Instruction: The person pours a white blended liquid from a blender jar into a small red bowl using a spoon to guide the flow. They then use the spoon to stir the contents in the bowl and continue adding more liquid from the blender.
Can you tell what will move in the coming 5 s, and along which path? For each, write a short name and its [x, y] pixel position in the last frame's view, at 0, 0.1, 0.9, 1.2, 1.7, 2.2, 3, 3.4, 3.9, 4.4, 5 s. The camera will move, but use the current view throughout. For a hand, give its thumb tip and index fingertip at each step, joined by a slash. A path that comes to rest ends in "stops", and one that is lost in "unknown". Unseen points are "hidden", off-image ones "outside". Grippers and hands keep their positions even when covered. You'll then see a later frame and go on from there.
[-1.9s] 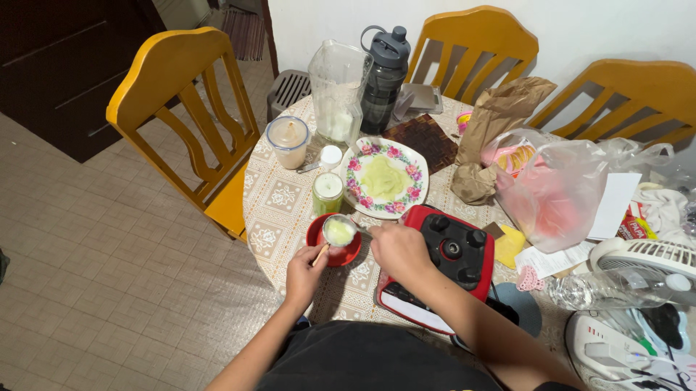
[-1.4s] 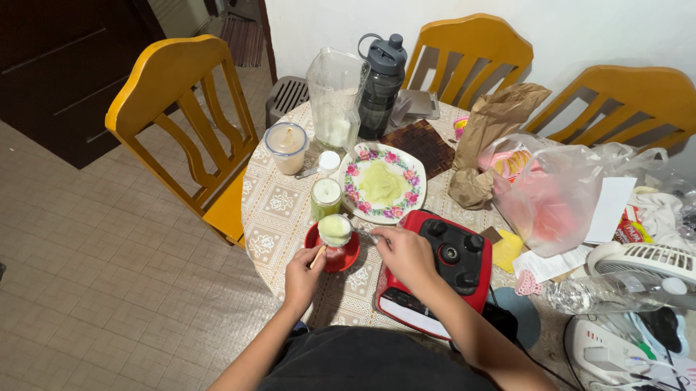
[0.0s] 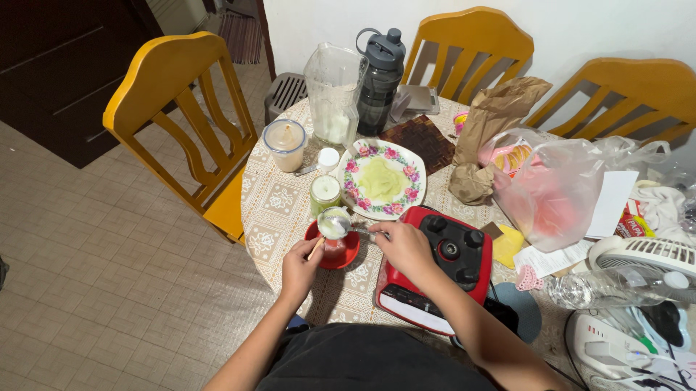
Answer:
right hand: [376, 237]/[373, 231] [376, 238]/[373, 231] [374, 237]/[369, 231] [377, 239]/[365, 224] [374, 233]/[372, 227] [384, 236]/[379, 230] [380, 236]/[375, 230] [380, 237]/[374, 232] [373, 237]/[371, 232] [373, 234]/[362, 219] [377, 230]/[372, 227]

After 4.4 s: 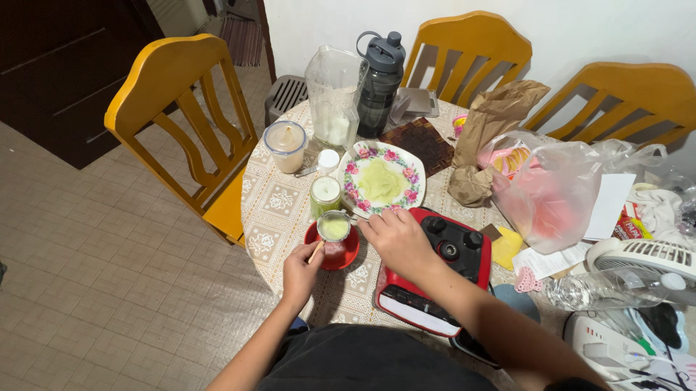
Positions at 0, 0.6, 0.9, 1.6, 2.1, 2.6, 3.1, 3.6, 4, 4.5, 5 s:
metal spoon: [353, 218] [356, 228] [358, 225] [358, 231] [357, 233] [356, 227] [355, 231] [355, 224] [356, 227] stops
right hand: [374, 236]/[363, 221] [377, 232]/[372, 229] stops

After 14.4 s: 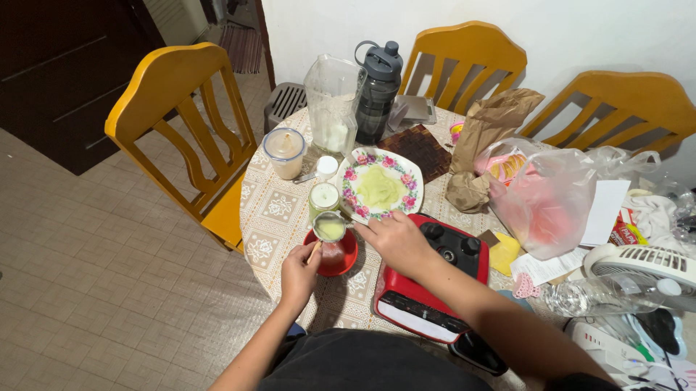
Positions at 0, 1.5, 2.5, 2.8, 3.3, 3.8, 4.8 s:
metal spoon: [349, 220] [358, 237] [357, 226] [356, 235] [356, 231] [353, 224] [351, 224]
right hand: [375, 239]/[359, 225] [376, 243]/[372, 237] [376, 235]/[371, 231] [376, 242]/[371, 238] [369, 239]/[366, 234] [374, 237]/[365, 222] [372, 235]/[365, 227]

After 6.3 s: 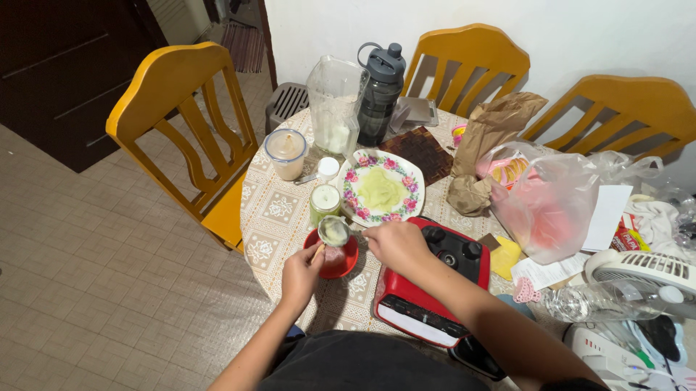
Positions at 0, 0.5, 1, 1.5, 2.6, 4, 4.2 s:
small metal strainer with wooden handle: [333, 231] [329, 225] [331, 224] [332, 221] [328, 219] [375, 202] [375, 202]
metal spoon: [356, 231] [350, 214] [357, 225] [360, 221] [353, 216] [408, 200] [408, 200]
left hand: [324, 252]/[321, 242] [319, 244]/[318, 239] [322, 244]/[321, 238] [322, 242]/[321, 236] [318, 241]/[316, 233] [361, 224]/[366, 205] [361, 226]/[366, 208]
right hand: [371, 241]/[366, 235] [375, 232]/[364, 217] [374, 235]/[371, 231] [379, 228]/[376, 223] [383, 240]/[374, 225] [426, 206]/[423, 205] [426, 206]/[424, 204]

